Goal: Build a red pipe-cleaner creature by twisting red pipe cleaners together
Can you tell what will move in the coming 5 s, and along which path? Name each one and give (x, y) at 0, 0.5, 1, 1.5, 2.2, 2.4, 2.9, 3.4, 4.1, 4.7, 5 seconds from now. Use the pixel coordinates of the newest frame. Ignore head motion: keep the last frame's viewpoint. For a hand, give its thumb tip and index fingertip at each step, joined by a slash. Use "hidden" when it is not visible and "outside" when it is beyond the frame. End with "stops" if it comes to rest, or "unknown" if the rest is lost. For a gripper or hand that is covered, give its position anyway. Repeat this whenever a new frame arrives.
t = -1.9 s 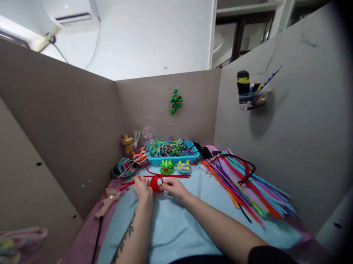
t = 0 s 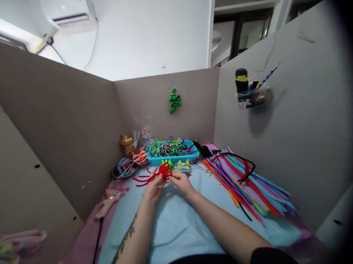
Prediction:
red pipe-cleaner creature: (164, 172) (163, 173) (169, 182) (168, 184) (166, 176) (167, 177) (168, 179) (171, 173) (171, 173) (172, 176) (172, 176)
left hand: (163, 174)/(159, 169) (165, 176)/(159, 168) (169, 180)/(167, 173) (168, 181)/(169, 176) (166, 177)/(163, 169) (165, 177)/(163, 169) (166, 180)/(165, 170) (166, 175)/(162, 174) (170, 179)/(168, 175) (173, 182)/(171, 173) (172, 182)/(172, 174)
right hand: (169, 177)/(169, 182) (170, 176)/(170, 173) (172, 175)/(173, 176) (170, 185)/(171, 184) (171, 176)/(172, 177) (173, 173)/(174, 174) (173, 173)/(174, 175) (176, 169)/(175, 171) (177, 170)/(175, 173) (175, 173)/(174, 175) (175, 173)/(174, 176)

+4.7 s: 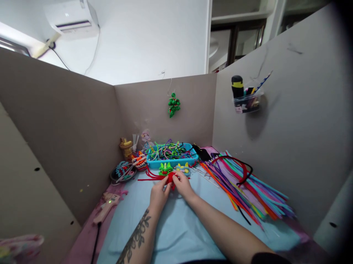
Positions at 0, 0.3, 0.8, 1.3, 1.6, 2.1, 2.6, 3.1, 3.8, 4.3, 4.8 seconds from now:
left hand: (172, 185)/(170, 177) (171, 185)/(171, 177) (165, 179)/(164, 175) (167, 178)/(162, 171) stops
right hand: (174, 176)/(173, 179) (174, 176)/(173, 180) (175, 173)/(172, 174) (172, 175)/(172, 179) (172, 175)/(172, 179) (173, 175)/(172, 178) (171, 176)/(169, 179) (171, 176)/(171, 183) (170, 181)/(171, 184) (168, 184)/(166, 180) (169, 179)/(172, 177)

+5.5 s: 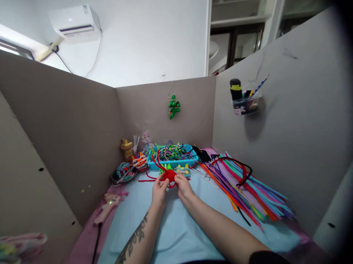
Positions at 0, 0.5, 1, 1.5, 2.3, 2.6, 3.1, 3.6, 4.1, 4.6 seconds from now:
left hand: (169, 179)/(164, 173) (167, 179)/(163, 173) (168, 179)/(165, 174) (169, 179)/(166, 174) (165, 177)/(162, 173) (163, 178)/(161, 173) (166, 180)/(164, 176) (168, 181)/(166, 174) (169, 182)/(165, 174) (170, 183)/(169, 187)
right hand: (174, 175)/(174, 180) (175, 177)/(174, 177) (173, 176)/(175, 181) (176, 176)/(176, 179) (175, 173)/(176, 174) (174, 178)/(175, 174) (175, 175)/(176, 171) (174, 174)/(172, 172) stops

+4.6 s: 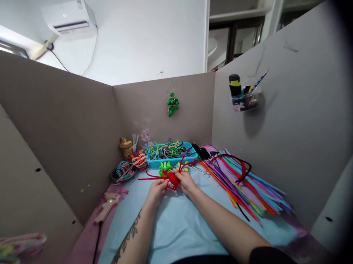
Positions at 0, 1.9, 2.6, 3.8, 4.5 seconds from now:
red pipe-cleaner creature: (173, 180) (173, 178) (166, 177) (152, 174) (154, 174)
straight red pipe cleaner: (162, 179) (162, 179) (162, 179) (162, 179) (189, 163)
left hand: (169, 181)/(168, 185) (168, 180)/(167, 183) (160, 177)/(159, 172) (150, 177)/(146, 174) (154, 177)/(148, 173)

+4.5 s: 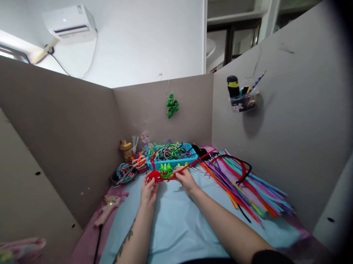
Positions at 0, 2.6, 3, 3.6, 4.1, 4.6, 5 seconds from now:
red pipe-cleaner creature: (154, 176) (160, 177) (159, 176) (163, 175) stops
straight red pipe cleaner: (189, 165) (145, 182) (143, 184) (185, 167) (190, 180) (191, 191) (191, 191)
left hand: (154, 179)/(148, 175) (149, 176)/(157, 171) (143, 179)/(153, 171) (167, 183)/(161, 170) (160, 179)/(156, 174) (162, 179)/(157, 176) (163, 180)/(158, 177)
right hand: (176, 173)/(176, 173) (151, 197)/(147, 200) (168, 181)/(167, 179) (207, 154)/(208, 156) (171, 174)/(167, 173) (169, 181)/(164, 180) (166, 181)/(165, 181)

